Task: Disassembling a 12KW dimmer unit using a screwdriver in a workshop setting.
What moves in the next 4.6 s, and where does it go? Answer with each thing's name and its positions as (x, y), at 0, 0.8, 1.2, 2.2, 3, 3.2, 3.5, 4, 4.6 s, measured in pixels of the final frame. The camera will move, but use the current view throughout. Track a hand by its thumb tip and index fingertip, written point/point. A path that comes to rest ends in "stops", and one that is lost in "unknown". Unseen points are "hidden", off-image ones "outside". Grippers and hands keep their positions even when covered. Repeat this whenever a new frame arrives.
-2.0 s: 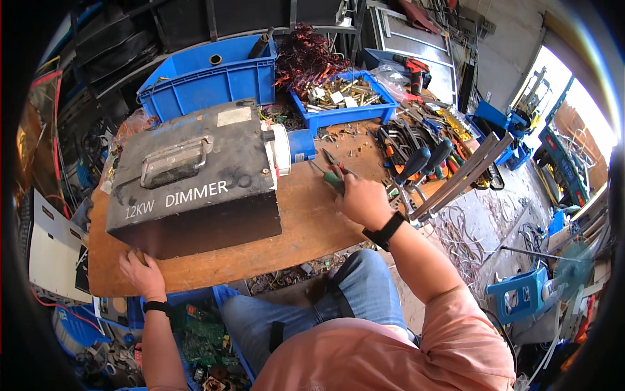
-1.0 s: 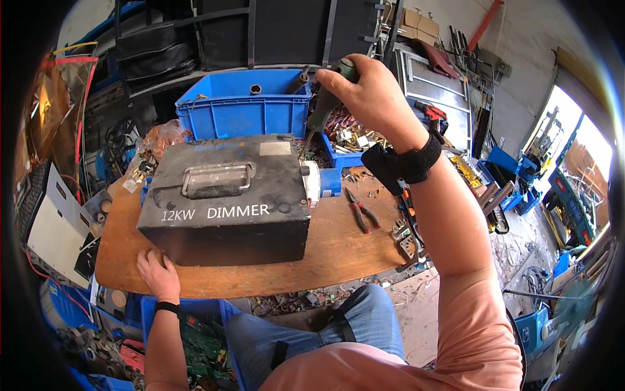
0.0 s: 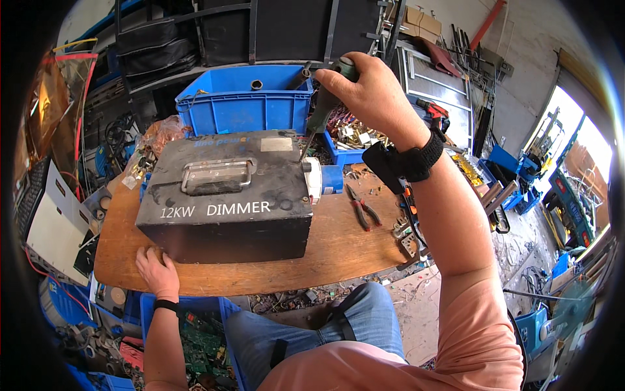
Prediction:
green-handled screwdriver: (320, 114) (303, 108) (296, 114) (304, 112) (304, 112) (309, 108) stops
right hand: (321, 77)/(342, 83) (286, 72)/(303, 66) (279, 83)/(297, 70) (286, 85)/(298, 68) (292, 81)/(297, 68) (298, 74)/(301, 64) (303, 72)/(310, 64) (296, 87)/(294, 64) (300, 74)/(305, 62)

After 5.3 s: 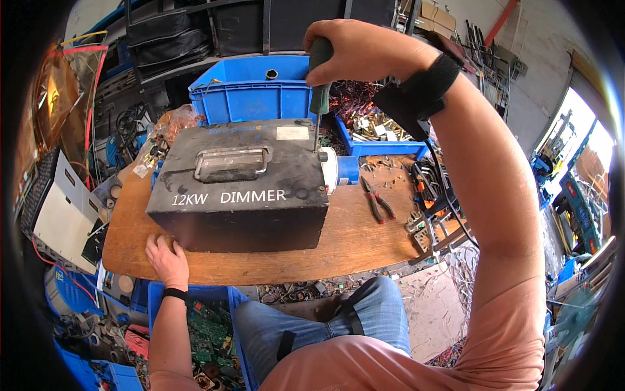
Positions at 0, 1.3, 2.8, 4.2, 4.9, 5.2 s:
green-handled screwdriver: (320, 98) (328, 98) (328, 100) (330, 98) (386, 91) (412, 169)
right hand: (309, 64)/(308, 47) (317, 70)/(319, 50) (326, 70)/(327, 46) (324, 61)/(334, 47) (413, 86)/(418, 76) (442, 184)/(448, 174)

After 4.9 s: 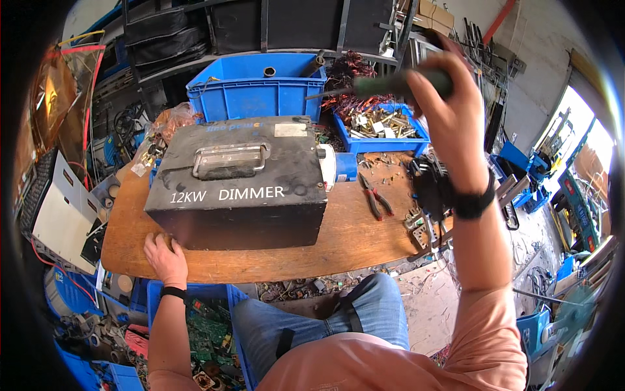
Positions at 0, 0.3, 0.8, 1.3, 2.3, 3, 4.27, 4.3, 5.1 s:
green-handled screwdriver: (383, 86) (409, 165) (385, 262) (376, 265) (371, 270) (401, 249) (358, 131) (358, 131) (320, 127)
small metal screw: (314, 148) (314, 148) (314, 148) (306, 129) hidden hidden hidden hidden hidden
left hand: (171, 243)/(159, 237) (167, 239)/(157, 236) (119, 182)/(116, 183) (287, 129)/(282, 123) (282, 68)/(283, 50) (193, 206)/(190, 196) (179, 245)/(169, 240) stops
right hand: (410, 81)/(415, 71) (440, 179)/(445, 170) (393, 275)/(406, 270) (386, 281)/(395, 268) (379, 287)/(384, 272) (420, 254)/(432, 233) (371, 96)/(380, 76) (372, 97)/(380, 76) (304, 96)/(312, 62)

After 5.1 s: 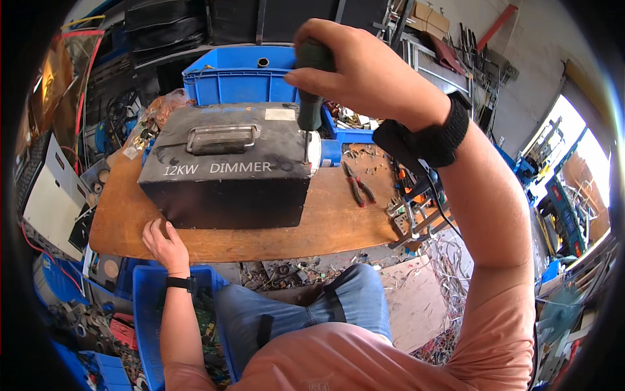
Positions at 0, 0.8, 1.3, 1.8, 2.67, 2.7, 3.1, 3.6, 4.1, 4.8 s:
green-handled screwdriver: (311, 106) (326, 105) (320, 100) (309, 108) (314, 103) (312, 103) (317, 105) (315, 111) (317, 106) (317, 105)
small metal screw: hidden hidden hidden hidden hidden hidden hidden hidden (321, 163) (307, 161)
left hand: (167, 224)/(158, 220) (168, 222)/(160, 218) (156, 210)/(147, 204) (281, 166)/(278, 151) (294, 161)/(289, 161) (293, 161)/(288, 161) (292, 159)/(285, 160) (298, 161)/(283, 163) (286, 159)/(285, 150) (292, 162)/(290, 159)
right hand: (299, 77)/(308, 49) (316, 61)/(340, 54) (304, 75)/(320, 61) (299, 78)/(300, 63) (311, 87)/(302, 70) (311, 85)/(305, 67) (317, 73)/(307, 69) (316, 73)/(311, 68) (311, 69)/(302, 67) (312, 65)/(312, 65)

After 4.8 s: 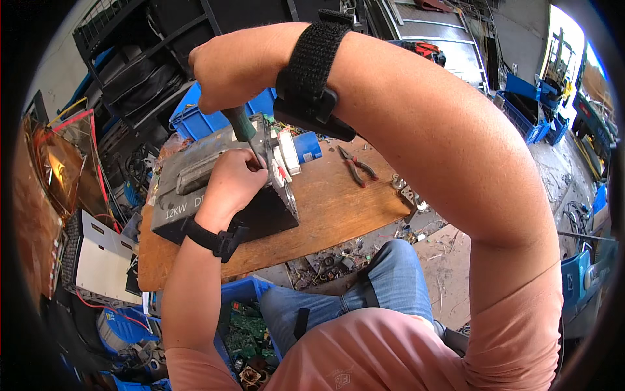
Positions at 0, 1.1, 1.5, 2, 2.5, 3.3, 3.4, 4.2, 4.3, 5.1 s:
green-handled screwdriver: (240, 123) (241, 125) (235, 136) (376, 122) (413, 216) (409, 218) (408, 219) (361, 230) (348, 224) (131, 158)
small metal screw: (265, 171) (265, 171) (263, 171) (242, 190) hidden hidden hidden hidden hidden hidden
left hand: (262, 172)/(261, 170) (263, 171)/(257, 170) (260, 170)/(255, 170) (240, 189)/(236, 187) (150, 169)/(137, 159) (157, 234)/(165, 229) (158, 234)/(165, 228) (174, 248)/(179, 237) (171, 257)/(172, 248) (191, 250)/(180, 250)
right hand: (212, 96)/(223, 89) (212, 98)/(230, 88) (212, 103)/(210, 101) (443, 184)/(464, 96) (450, 234)/(461, 206) (438, 216)/(441, 202) (437, 217)/(440, 203) (392, 227)/(398, 206) (385, 225)/(394, 194) (117, 146)/(126, 121)

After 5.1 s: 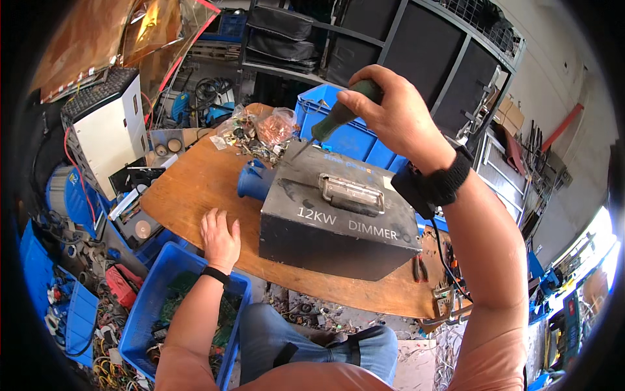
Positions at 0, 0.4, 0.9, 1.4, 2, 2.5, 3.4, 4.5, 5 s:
green-handled screwdriver: (332, 120) (314, 123) (313, 123) (312, 125) (296, 118) (293, 120) (290, 120) (287, 123) (295, 120)
right hand: (341, 97)/(357, 87) (319, 100)/(334, 91) (316, 101)/(333, 91) (314, 102)/(332, 92) (273, 81)/(306, 82) (274, 87)/(313, 91) (282, 101)/(293, 95) (268, 109)/(287, 85) (283, 108)/(297, 80)

